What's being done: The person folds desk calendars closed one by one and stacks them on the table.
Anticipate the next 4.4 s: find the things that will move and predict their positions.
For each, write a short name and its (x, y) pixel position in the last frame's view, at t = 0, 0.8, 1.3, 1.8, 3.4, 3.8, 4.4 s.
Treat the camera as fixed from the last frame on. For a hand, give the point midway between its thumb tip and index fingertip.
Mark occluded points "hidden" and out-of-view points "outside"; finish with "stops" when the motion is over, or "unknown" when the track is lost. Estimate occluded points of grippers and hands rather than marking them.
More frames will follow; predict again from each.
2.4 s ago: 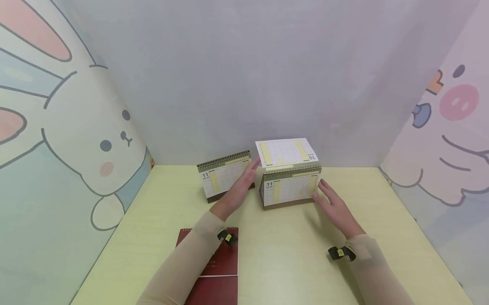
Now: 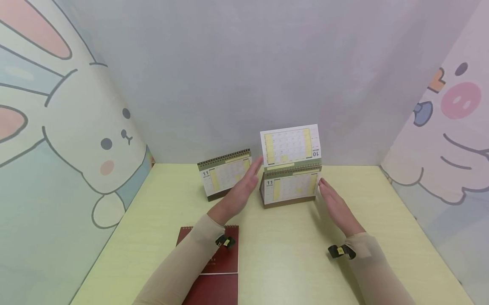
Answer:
left hand: (260, 165) (262, 168) (263, 171) (265, 175) (269, 185) (269, 187) (268, 189)

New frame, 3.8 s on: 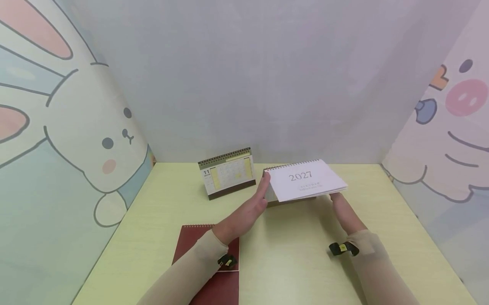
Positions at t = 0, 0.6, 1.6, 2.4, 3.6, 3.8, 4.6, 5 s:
right hand: (334, 182) (332, 182) (329, 181) (327, 182) (319, 184) unknown

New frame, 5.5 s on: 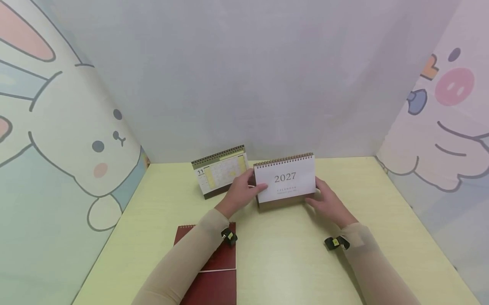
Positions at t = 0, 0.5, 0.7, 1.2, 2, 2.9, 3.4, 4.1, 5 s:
white 2027 desk calendar with brown base: (285, 181) (284, 181) (283, 183) (283, 185) (279, 187) (275, 195) (276, 198) (273, 209) (273, 222)
left hand: (266, 180) (265, 180) (264, 180) (263, 180) (256, 178) (251, 185) (252, 189) (249, 198) (247, 211)
right hand: (309, 188) (308, 190) (308, 191) (306, 196) (304, 200) (302, 210) (303, 214) (300, 225) (300, 239)

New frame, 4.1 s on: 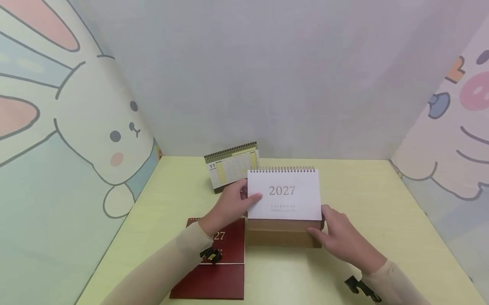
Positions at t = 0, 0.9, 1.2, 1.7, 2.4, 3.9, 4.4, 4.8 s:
white 2027 desk calendar with brown base: (283, 207) (283, 220) (283, 222) (283, 226) (284, 234) (284, 247) stops
left hand: (260, 194) (257, 207) (257, 211) (258, 215) (260, 222) (261, 232) (262, 236) (261, 237)
right hand: (311, 224) (310, 238) (309, 240) (310, 246) (311, 254) (314, 269) stops

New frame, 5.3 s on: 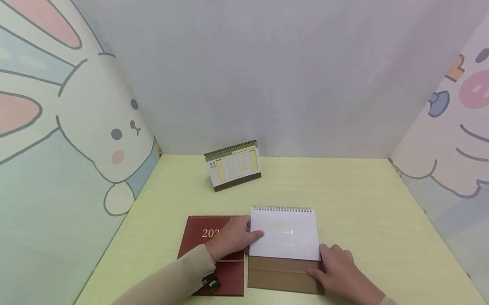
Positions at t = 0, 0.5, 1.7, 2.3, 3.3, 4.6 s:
left hand: (260, 237) (260, 238) (257, 242) (257, 240) (285, 257) (285, 262)
right hand: (314, 271) (315, 273) (315, 271) (316, 270) (281, 251) (287, 255)

